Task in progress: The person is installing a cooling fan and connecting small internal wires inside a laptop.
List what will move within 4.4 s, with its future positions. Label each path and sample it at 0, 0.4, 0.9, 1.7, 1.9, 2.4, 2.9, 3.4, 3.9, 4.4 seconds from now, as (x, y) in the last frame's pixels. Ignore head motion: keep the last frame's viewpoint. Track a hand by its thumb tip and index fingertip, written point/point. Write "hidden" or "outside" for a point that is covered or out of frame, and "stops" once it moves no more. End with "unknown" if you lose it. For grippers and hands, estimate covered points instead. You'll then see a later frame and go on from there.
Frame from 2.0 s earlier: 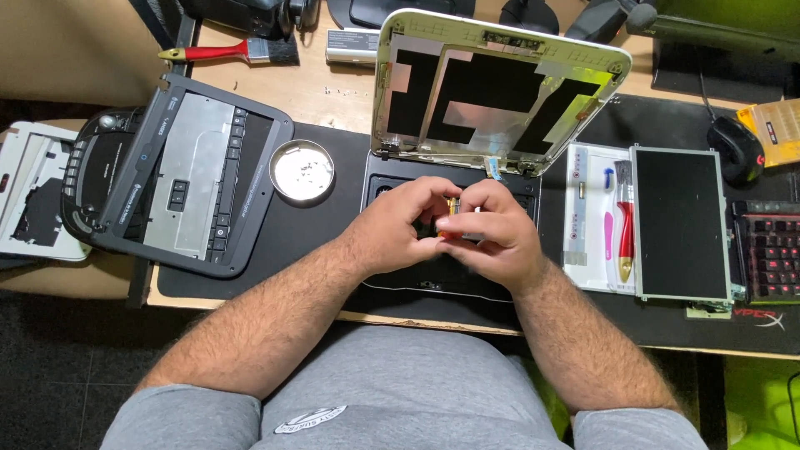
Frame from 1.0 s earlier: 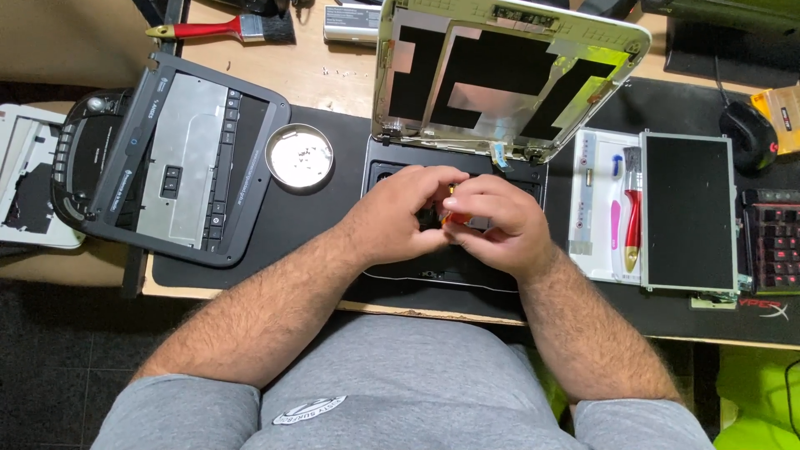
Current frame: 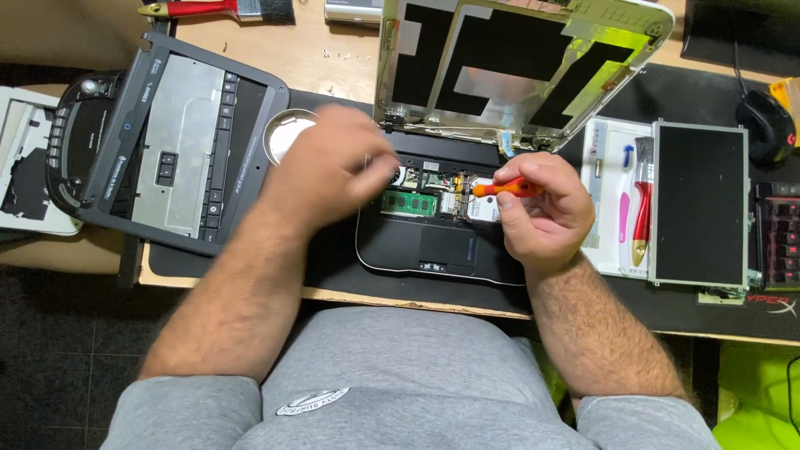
orange-handled screwdriver: (506, 189) (525, 180) (581, 241) (573, 236) (577, 237) (572, 246) stops
left hand: (394, 159)/(389, 163) (306, 142)/(298, 138) (464, 257)/(476, 246) (552, 247)/(555, 243) (554, 237)/(558, 239) (562, 247)/(553, 238) stops
right hand: (502, 192)/(522, 167) (520, 185)/(531, 165) (567, 233)/(598, 228) (567, 240)/(581, 225) (594, 241)/(578, 223) (556, 244)/(572, 225) (560, 247)/(576, 241) (552, 247)/(575, 234) (550, 249)/(573, 232) (563, 252)/(576, 232)

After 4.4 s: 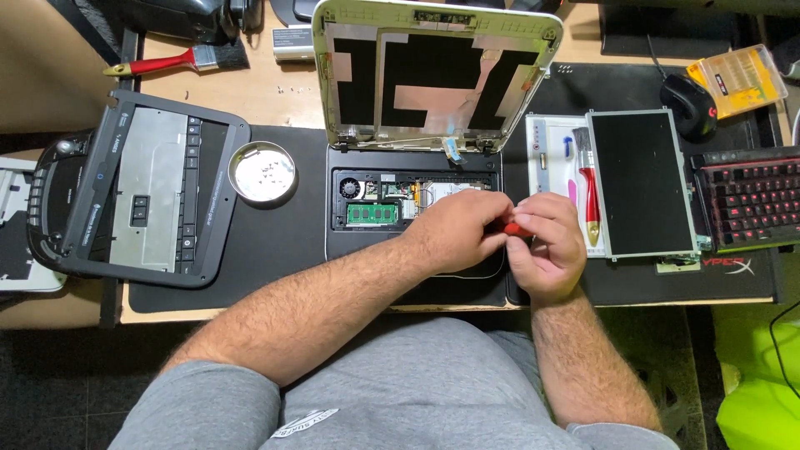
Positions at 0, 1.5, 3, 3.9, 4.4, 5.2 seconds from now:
orange-handled screwdriver: (512, 228) (534, 225) (493, 217) (415, 159) (395, 162) (392, 161)
left hand: (507, 234)/(506, 227) (476, 236)/(478, 214) (387, 262)/(401, 246) (344, 157)/(342, 144) (376, 168)/(380, 156) (406, 172)/(391, 173)
right hand: (508, 237)/(516, 217) (531, 227)/(564, 202) (484, 219)/(513, 197) (413, 172)/(416, 148) (400, 178)/(395, 152) (387, 171)/(384, 156)

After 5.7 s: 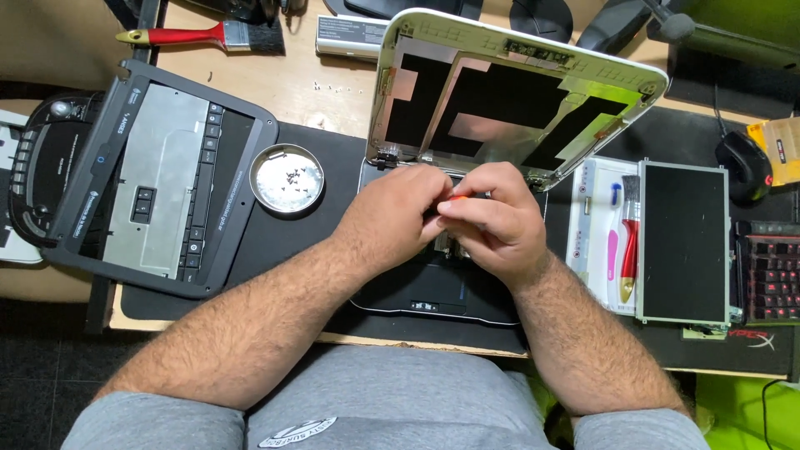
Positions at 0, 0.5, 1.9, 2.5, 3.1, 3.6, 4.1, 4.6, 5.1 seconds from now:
orange-handled screwdriver: (455, 199) (448, 203) (454, 206) (467, 202) (487, 194) (467, 193) (504, 196) (479, 201) (476, 217)
left hand: (451, 215)/(445, 202) (443, 219)/(457, 172) (445, 221)/(462, 168) (409, 209)/(417, 196) (407, 212)/(395, 217) (407, 221)/(395, 219) (407, 227)/(397, 220) (419, 229)/(406, 226) (404, 227)/(402, 224)
right hand: (442, 215)/(441, 204) (437, 216)/(442, 199) (452, 205)/(449, 187) (460, 203)/(464, 181) (485, 197)/(496, 171) (471, 202)/(480, 181) (509, 198)/(521, 179) (466, 201)/(482, 185) (463, 214)/(473, 200)

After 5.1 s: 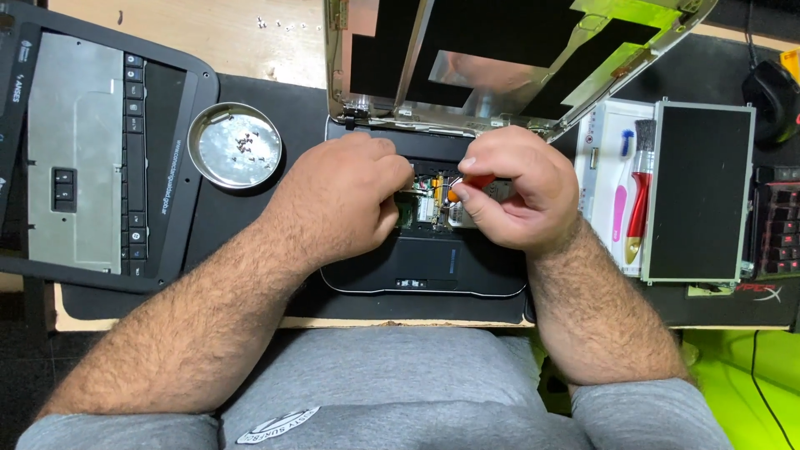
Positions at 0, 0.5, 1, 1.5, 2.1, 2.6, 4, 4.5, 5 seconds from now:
orange-handled screwdriver: (469, 186) (455, 203) (449, 207) (450, 208) (452, 214) (454, 220) (458, 210) stops
left hand: (386, 198)/(383, 195) (401, 198)/(389, 199) (400, 198)/(388, 198) (402, 199)/(388, 199) (414, 208)/(400, 206) (422, 221)/(413, 206) (423, 219)/(422, 219) (425, 220)/(423, 218) (433, 218)/(421, 211)
right hand: (454, 182)/(464, 167) (437, 206)/(449, 192) (434, 210)/(447, 200) (433, 213)/(446, 201) (455, 255)/(461, 247) (482, 220)/(458, 230) (461, 210)/(453, 201) (467, 206)/(462, 195) (463, 206)/(459, 198)

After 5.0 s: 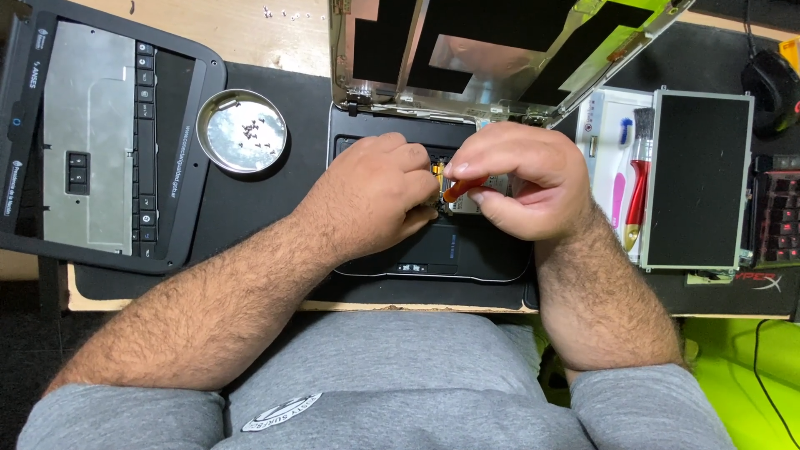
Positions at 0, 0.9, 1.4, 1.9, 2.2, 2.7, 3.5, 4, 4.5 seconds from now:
orange-handled screwdriver: (460, 188) (465, 177) (469, 172) hidden hidden hidden hidden hidden hidden
left hand: (433, 203)/(421, 196) (432, 204)/(424, 202) (422, 203)/(422, 207) (423, 202)/(423, 206) (424, 203)/(420, 206) (421, 202)/(425, 205) (415, 206)/(422, 206) (415, 207)/(424, 207) (412, 198)/(408, 188)
right hand: (462, 186)/(457, 177) (459, 177)/(458, 161) (462, 168)/(462, 150) (473, 188)/(462, 187) (445, 198)/(456, 200) (442, 196)/(456, 192) (442, 207)/(454, 192) (442, 208)/(449, 195) (439, 210)/(445, 191)

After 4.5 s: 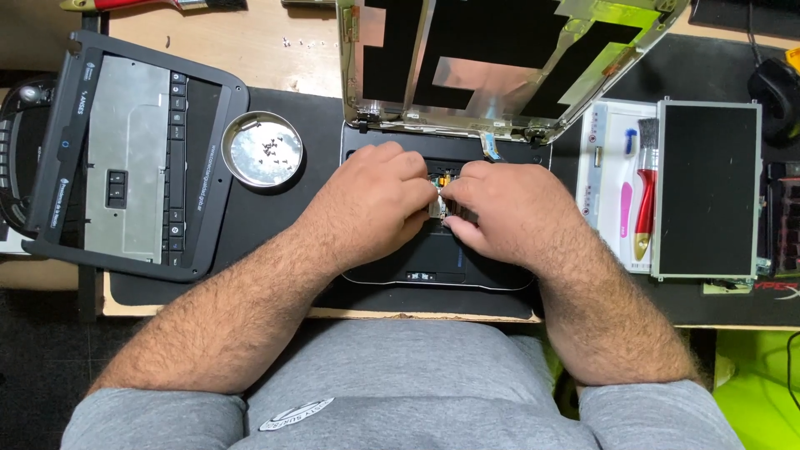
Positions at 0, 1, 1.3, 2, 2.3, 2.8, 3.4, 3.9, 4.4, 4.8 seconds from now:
small white-labeled wireless card: (436, 207) (442, 205) (441, 204) (442, 206) (443, 205) (444, 199) (436, 250) (438, 252) (643, 136) (644, 53)
left hand: (423, 209)/(419, 200) (433, 212)/(418, 197) (432, 217)/(425, 194) (435, 216)/(423, 198) (435, 217)/(425, 196) (439, 211)/(441, 186) (433, 254)/(427, 238) (434, 258)/(432, 240) (437, 232)/(447, 202) (438, 231)/(446, 204)
right hand: (448, 221)/(454, 203) (444, 223)/(450, 199) (443, 222)/(451, 200) (447, 223)/(449, 197) (450, 221)/(452, 194) (455, 215)/(458, 190) (448, 255)/(434, 243) (447, 256)/(432, 242) (629, 151)/(623, 128) (646, 69)/(649, 49)

